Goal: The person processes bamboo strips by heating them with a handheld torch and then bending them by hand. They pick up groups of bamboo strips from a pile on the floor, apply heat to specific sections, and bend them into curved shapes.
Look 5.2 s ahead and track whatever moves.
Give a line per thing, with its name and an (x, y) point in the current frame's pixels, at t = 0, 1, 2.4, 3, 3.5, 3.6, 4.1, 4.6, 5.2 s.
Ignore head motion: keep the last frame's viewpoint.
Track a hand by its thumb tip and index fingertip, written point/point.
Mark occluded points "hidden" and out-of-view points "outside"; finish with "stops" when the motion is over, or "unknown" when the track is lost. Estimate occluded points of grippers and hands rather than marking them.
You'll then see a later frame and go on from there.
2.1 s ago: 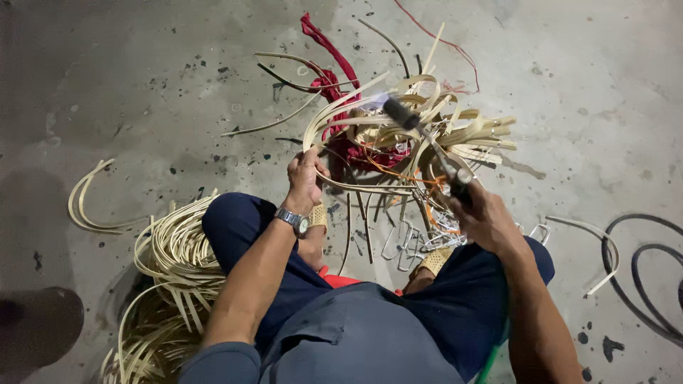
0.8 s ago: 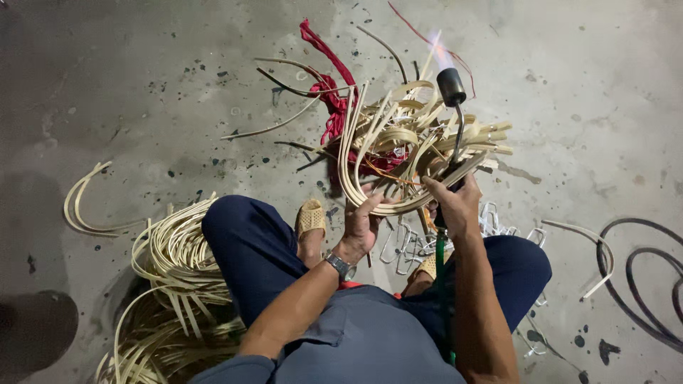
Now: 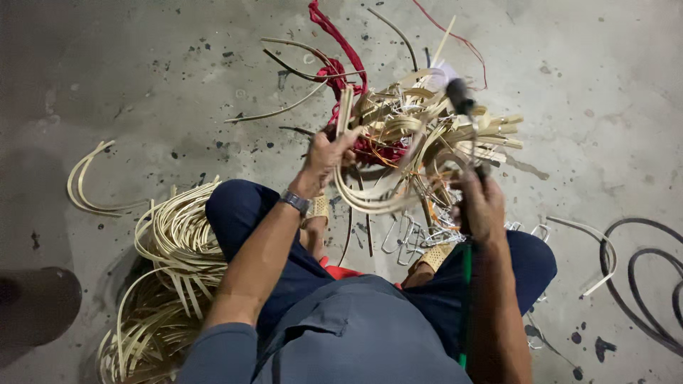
gas torch with green hose: (472, 149) (382, 186) (403, 156) (396, 158) (397, 147) (390, 159) (409, 182) (390, 193) (412, 176)
bundle of curved bamboo strips: (363, 203) (318, 134) (332, 159) (330, 160) (332, 158) (331, 162) (322, 152) (319, 152) (313, 157)
left hand: (355, 133)/(356, 139) (307, 105)/(294, 91) (323, 124)/(324, 113) (325, 126)/(320, 122) (329, 133)/(320, 115) (332, 133)/(323, 120) (318, 120)/(303, 101) (310, 112)/(301, 101) (303, 100)/(307, 98)
right hand: (461, 179)/(458, 178) (392, 228)/(401, 242) (409, 190)/(423, 194) (405, 195)/(414, 196) (401, 187)/(411, 180) (401, 194)/(412, 187) (412, 225)/(426, 223) (403, 234)/(411, 237) (426, 216)/(426, 218)

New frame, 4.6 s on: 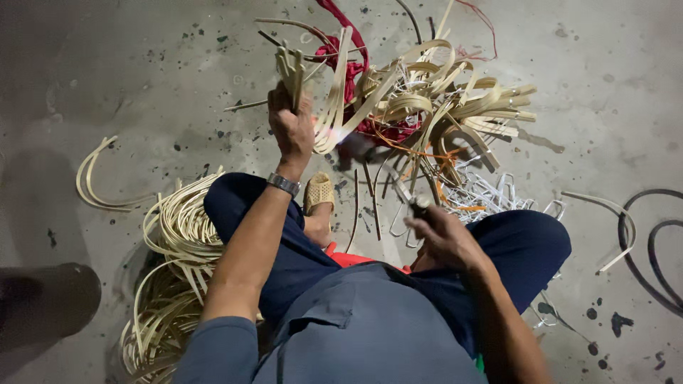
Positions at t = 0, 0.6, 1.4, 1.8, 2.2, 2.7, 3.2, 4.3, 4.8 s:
gas torch with green hose: (396, 179) (417, 160) (445, 170) (449, 172) (458, 171) (455, 173) (469, 170) (482, 165) (430, 159)
bundle of curved bamboo strips: (320, 141) (313, 146) (345, 100) (351, 125) (359, 133) (368, 131) (363, 128) (344, 116) (331, 111)
left hand: (308, 99)/(297, 88) (298, 87)/(303, 85) (371, 145)/(361, 143) (352, 184)/(355, 180) (347, 190)/(362, 187) (359, 184)/(376, 184) (362, 182)/(367, 178) (267, 89)/(270, 89) (280, 136)/(289, 138)
right hand: (411, 221)/(420, 224) (433, 202)/(435, 203) (472, 218)/(471, 227) (474, 220)/(476, 233) (484, 216)/(488, 232) (486, 221)/(489, 235) (498, 220)/(502, 233) (518, 213)/(524, 226) (453, 206)/(454, 216)

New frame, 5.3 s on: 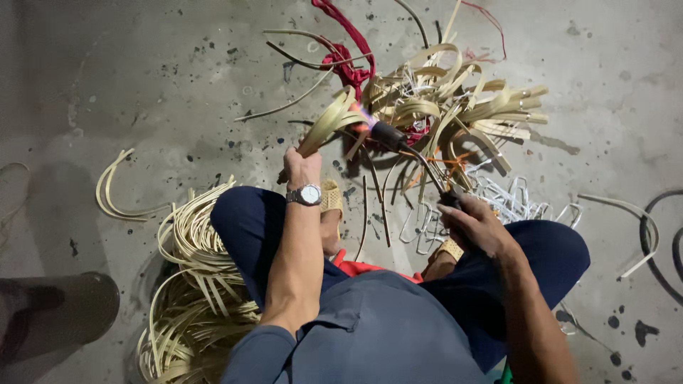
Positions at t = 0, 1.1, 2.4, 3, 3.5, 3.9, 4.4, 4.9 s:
gas torch with green hose: (428, 169) (452, 146) hidden hidden (569, 96) (568, 109) (545, 123) (558, 133)
bundle of curved bamboo strips: (333, 117) (164, 126) (171, 340) (168, 326) hidden hidden hidden hidden
left hand: (294, 145)/(297, 139) (111, 107)/(124, 115) (230, 357)/(231, 353) (249, 361)/(244, 349) (252, 150)/(236, 129) (403, 150)/(401, 136) (418, 145)/(422, 134) (419, 122)/(417, 112)
right hand: (448, 215)/(444, 217) (471, 186)/(470, 185) (445, 181)/(455, 186) (447, 178)/(458, 184) (563, 157)/(578, 171) (560, 155)/(580, 164) (544, 166)/(561, 169) (553, 171)/(569, 177)

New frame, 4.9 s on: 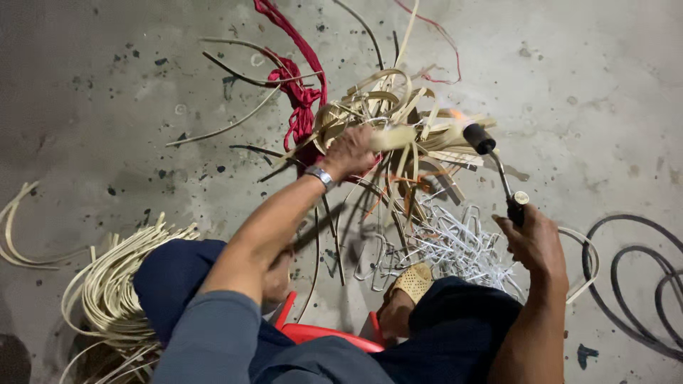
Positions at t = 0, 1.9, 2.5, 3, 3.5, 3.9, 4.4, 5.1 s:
gas torch with green hose: (503, 177) (595, 214) outside outside (642, 138) (537, 149) (556, 151) outside
bundle of curved bamboo strips: (384, 139) hidden hidden outside (317, 111) (348, 93) (246, 57) (125, 92)
orange plastic string: (406, 183) hidden hidden (484, 36) (538, 226) (577, 185) (475, 72) (606, 128)
white tie loop: hidden hidden hidden hidden (601, 128) (599, 70) outside (335, 38)
right hand: (496, 217)/(511, 222) (562, 279)/(567, 283) (658, 224)/(647, 226) (607, 207)/(607, 204) (555, 189)/(561, 172) (490, 230)/(477, 207) (492, 216)/(503, 196) outside

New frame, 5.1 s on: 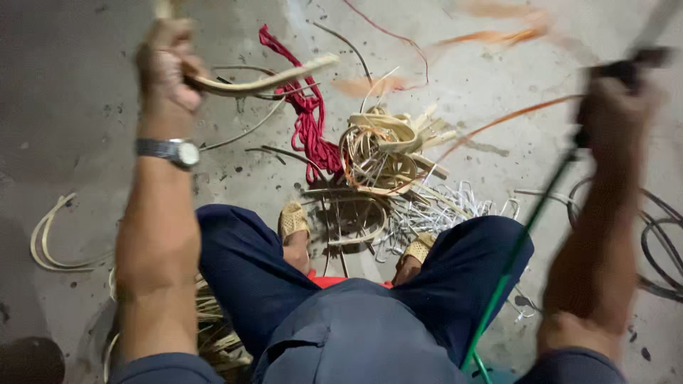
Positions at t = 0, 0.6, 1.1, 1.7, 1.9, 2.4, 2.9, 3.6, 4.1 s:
gas torch with green hose: (644, 48) hidden hidden (466, 155) (469, 122) (426, 98) (595, 130) (489, 172) (424, 154)
bundle of curved bamboo strips: (181, 69) (184, 72) (330, 87) (309, 117) (300, 128) (328, 169) (281, 160) (330, 123) (327, 121)
orange plastic string: (512, 75) (588, 244) outside outside outside (611, 374) stops
white tie loop: (320, 33) (267, 64) (389, 96) (371, 109) (369, 122) (399, 158) hidden hidden hidden
left hand: (187, 28)/(180, 36) (193, 64)/(189, 66) (345, 71)/(343, 69) (326, 114)/(320, 101) (315, 120)/(311, 124) (335, 158)/(336, 158) (288, 157)/(292, 158) (337, 127)/(326, 122) (332, 129)/(327, 120)

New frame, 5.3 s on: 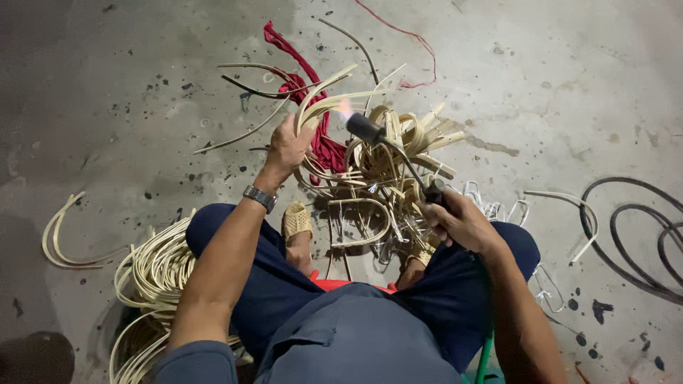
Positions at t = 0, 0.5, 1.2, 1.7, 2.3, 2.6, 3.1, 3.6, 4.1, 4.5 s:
gas torch with green hose: (411, 167) (425, 162) (429, 164) (416, 158) (409, 168) (402, 172) (406, 164) (453, 146) (422, 140) (430, 134)
bundle of curved bamboo strips: (302, 126) (314, 132) (304, 143) (285, 131) (294, 170) (316, 184) (313, 190) (329, 195) (356, 201) (367, 204)
left hand: (312, 126)/(313, 122) (300, 134)/(299, 127) (295, 131)/(294, 127) (275, 135)/(276, 130) (300, 165)/(302, 172) (316, 182)/(324, 182) (315, 182)/(318, 188) (320, 167)/(327, 179) (347, 181)/(358, 190) (362, 187)/(363, 186)
right hand: (431, 205)/(427, 209) (447, 197)/(455, 207) (454, 198)/(472, 208) (441, 200)/(449, 206) (440, 202)/(443, 208) (434, 207)/(443, 214) (438, 199)/(444, 202) (442, 180)/(438, 182) (429, 173)/(415, 182) (414, 178)/(421, 167)

